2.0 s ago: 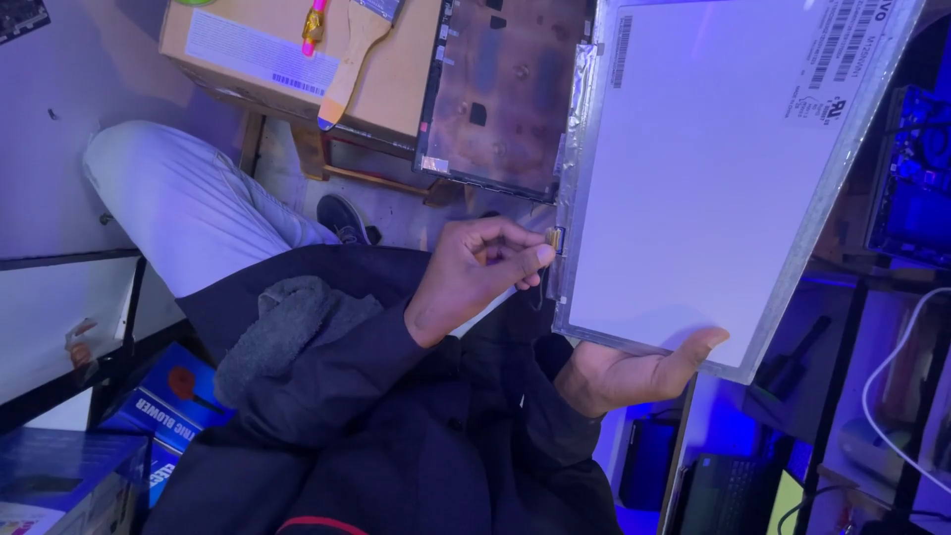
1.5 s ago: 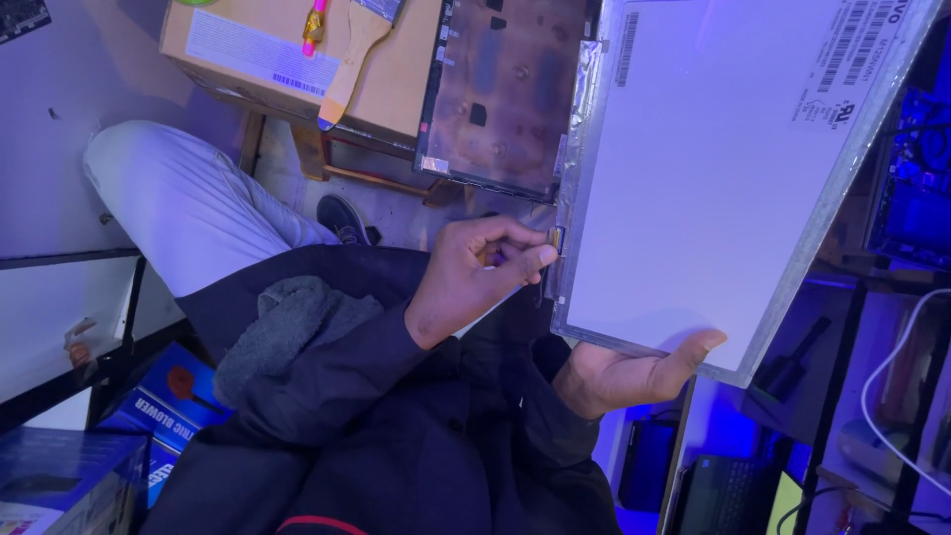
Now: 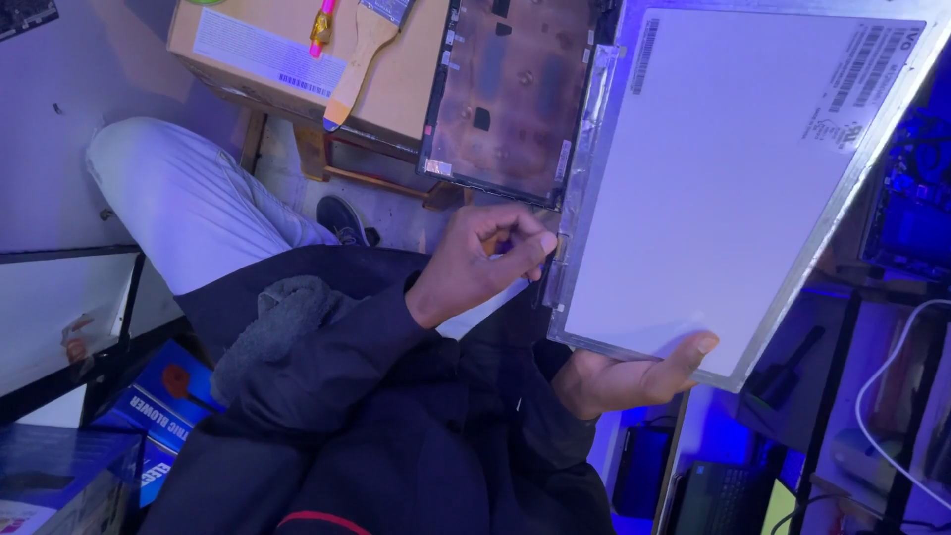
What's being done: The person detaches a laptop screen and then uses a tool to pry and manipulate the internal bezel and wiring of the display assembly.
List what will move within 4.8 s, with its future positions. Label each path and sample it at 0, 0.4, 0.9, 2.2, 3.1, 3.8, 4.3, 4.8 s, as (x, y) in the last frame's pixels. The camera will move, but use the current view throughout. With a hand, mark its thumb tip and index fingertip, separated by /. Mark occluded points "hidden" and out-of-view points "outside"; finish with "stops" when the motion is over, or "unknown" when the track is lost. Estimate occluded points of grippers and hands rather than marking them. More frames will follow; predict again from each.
laptop LCD panel: (731, 187) (708, 177) (705, 185) (825, 211) (530, 66) (515, 68) (528, 63) (530, 66)
thin black display cable: (547, 273) (548, 254) (543, 255) hidden (615, 179) (606, 169) (605, 171) (597, 179)
left hand: (549, 239)/(550, 250) (554, 249)/(549, 248) (548, 246)/(538, 252) (583, 178)/(609, 185) (457, 19)/(477, 17) (457, 11)/(462, 9) (492, 4)/outside (489, 30)/outside
right hand: (706, 335)/(741, 313) (697, 308)/(722, 279) (688, 317)/(721, 290) (783, 359)/(839, 405) (497, 203)/(519, 147) (604, 185)/(603, 157) (599, 187)/(601, 178) (606, 195)/(603, 192)

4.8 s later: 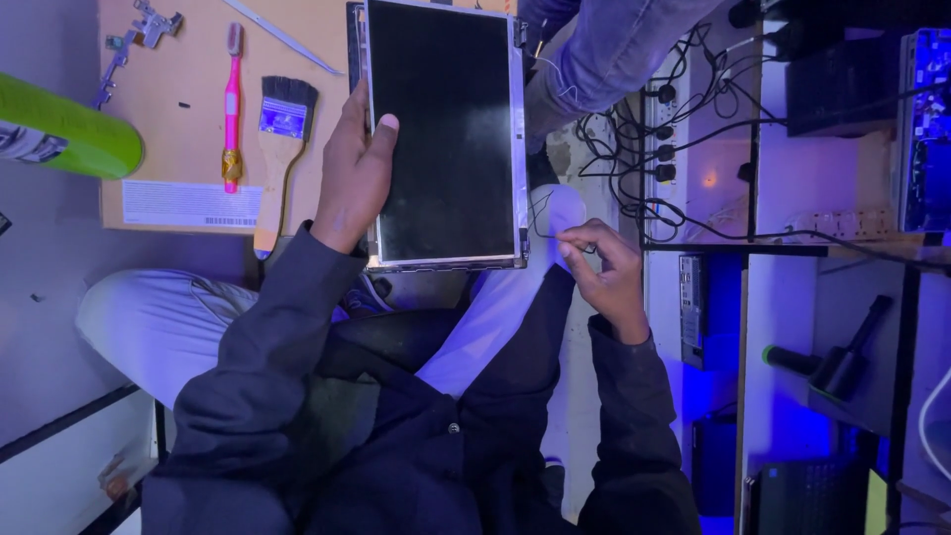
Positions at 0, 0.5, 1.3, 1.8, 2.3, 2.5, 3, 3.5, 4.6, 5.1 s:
thin black display cable: (545, 232) (541, 237) (537, 240) (532, 254) (530, 259) (530, 261) (531, 260) (532, 257) (544, 244) (539, 234)
left hand: (388, 118)/(364, 76) (382, 126)/(357, 82) (415, 140)/(363, 98) (445, 275)/(415, 134) (443, 274)/(424, 154) (441, 274)/(425, 151) (443, 275)/(431, 148) (443, 270)/(417, 146) (474, 253)/(472, 194) (505, 242)/(511, 214)
right hand: (563, 242)/(559, 238) (553, 248)/(552, 243) (552, 236)/(548, 232) (531, 255)/(530, 226) (516, 256)/(529, 220) (515, 257)/(528, 219) (517, 255)/(529, 217) (516, 253)/(530, 218) (561, 262)/(563, 254) (563, 247)/(566, 239)

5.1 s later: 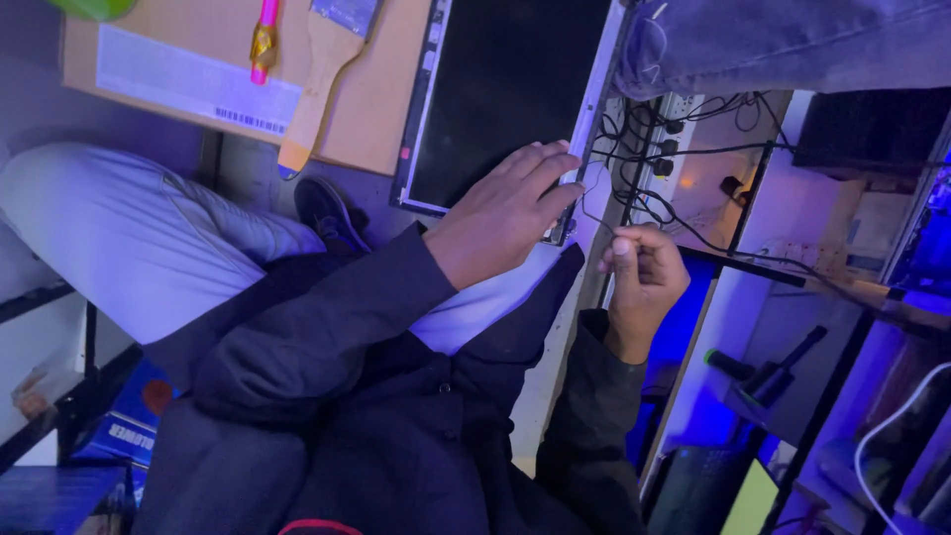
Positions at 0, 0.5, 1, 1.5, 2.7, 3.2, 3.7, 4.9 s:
laptop LCD panel: (513, 82) (501, 74) (492, 60) (509, 58) (573, 100) (565, 143) (535, 106) (535, 106)
black laptop lid housing: (513, 82) (513, 82) (513, 82) (513, 82) (566, 97) (559, 139) (535, 106) (535, 106)
thin black display cable: (597, 218) (592, 219) (593, 221) (592, 200) (612, 238) (578, 253) (576, 234) (600, 218)
left hand: (559, 217)/(578, 191) (526, 211)/(550, 178) (528, 194)/(549, 170) (541, 212)/(573, 178) (598, 241)/(593, 233) (591, 275)/(610, 264) (556, 277)/(566, 272) outside
right hand: (620, 238)/(620, 229) (616, 232)/(619, 228) (612, 239)/(620, 237) (617, 200)/(606, 203) (616, 236)/(621, 231) (575, 259)/(583, 246) (583, 245)/(587, 232) unknown

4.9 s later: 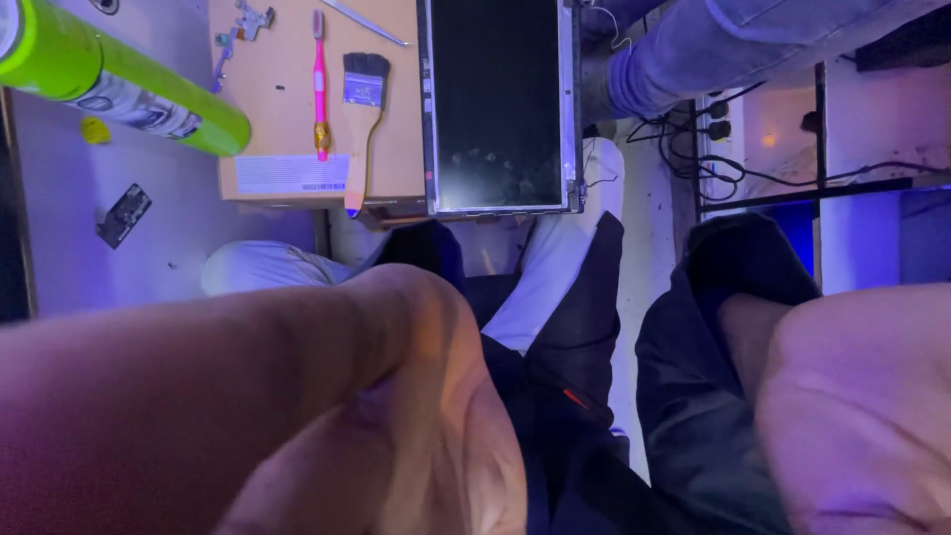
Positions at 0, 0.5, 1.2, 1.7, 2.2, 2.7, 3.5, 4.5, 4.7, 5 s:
laptop LCD panel: (499, 92) (499, 92) (499, 92) (500, 72) (502, 88) (503, 130) (489, 97) (501, 117) (500, 122) (503, 127)
black laptop lid housing: (499, 92) (499, 92) (499, 92) (500, 73) (502, 89) (503, 131) (489, 98) (501, 118) (499, 123) (503, 128)
thin black display cable: (600, 175) (600, 175) (600, 175) (600, 157) (600, 166) (618, 226) (608, 198) (610, 209) stops
left hand: (446, 463)/(357, 403) outside (525, 259)/(538, 256) (564, 206)/(545, 238) (548, 247)/(548, 251) (549, 306)/(555, 289) (545, 258)/(539, 278) (536, 289)/(540, 298) (528, 301)/(536, 300) (522, 310)/(530, 311)

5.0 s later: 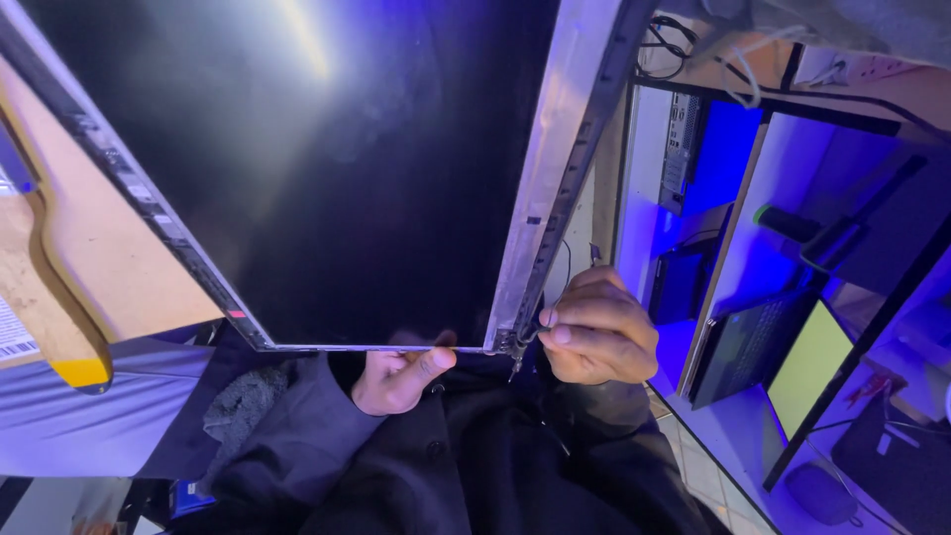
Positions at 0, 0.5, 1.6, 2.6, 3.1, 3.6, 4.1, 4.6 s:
laptop LCD panel: (354, 126) (357, 130) (366, 138) (391, 134) (368, 132) (373, 119) (362, 127) (365, 128)
black laptop lid housing: (354, 129) (357, 133) (366, 141) (391, 137) (368, 135) (373, 123) (363, 131) (365, 131)
thin black display cable: (553, 294) (548, 287) (518, 293) (526, 275) (553, 260) (533, 256) (510, 263) (512, 260)
left hand: (433, 356)/(443, 362) (448, 344)/(462, 344) (453, 337)/(464, 317) (439, 342)/(449, 331) (433, 340)/(443, 320) (444, 324)/(445, 339) (453, 310)/(459, 303) (450, 319)/(453, 315)
right hand: (537, 329)/(549, 336) (536, 302)/(510, 321) (542, 326)/(523, 321) (537, 285)/(522, 289) (565, 284)/(538, 296) (547, 289)/(523, 299) (528, 281)/(508, 286) (532, 277)/(517, 281)

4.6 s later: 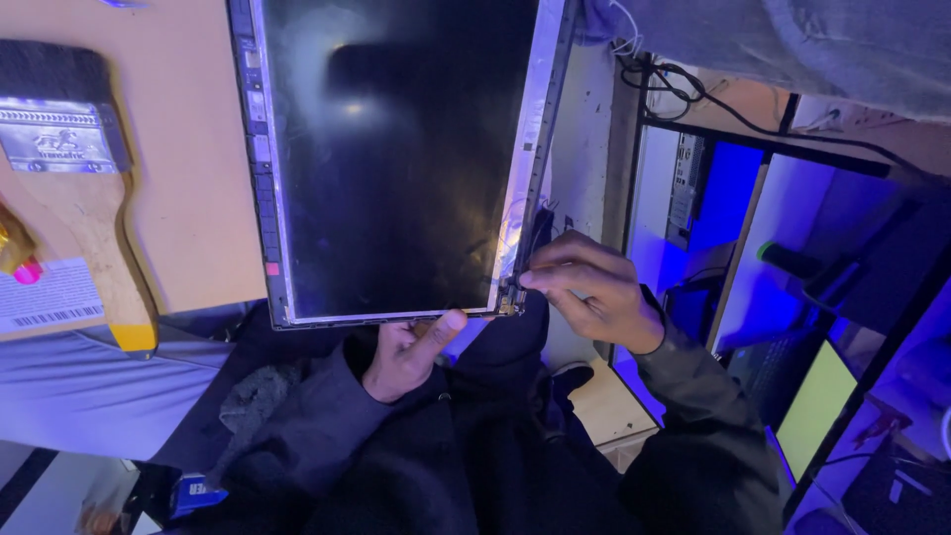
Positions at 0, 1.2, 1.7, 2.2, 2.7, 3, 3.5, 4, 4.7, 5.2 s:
left hand: (459, 320)/(462, 317) (468, 310)/(471, 311) (511, 292)/(493, 255) (507, 274)/(498, 252) (510, 269)/(503, 254) (506, 266)/(495, 249) (509, 262)/(489, 237) (511, 262)/(491, 239) (513, 265)/(498, 248) (517, 268)/(510, 258)
right hand: (538, 278)/(524, 281) (529, 272)/(516, 256) (518, 269)/(521, 256) (534, 271)/(520, 259) (539, 277)/(518, 259) (541, 278)/(514, 253) (536, 265)/(513, 244) (513, 249)/(525, 240) stops

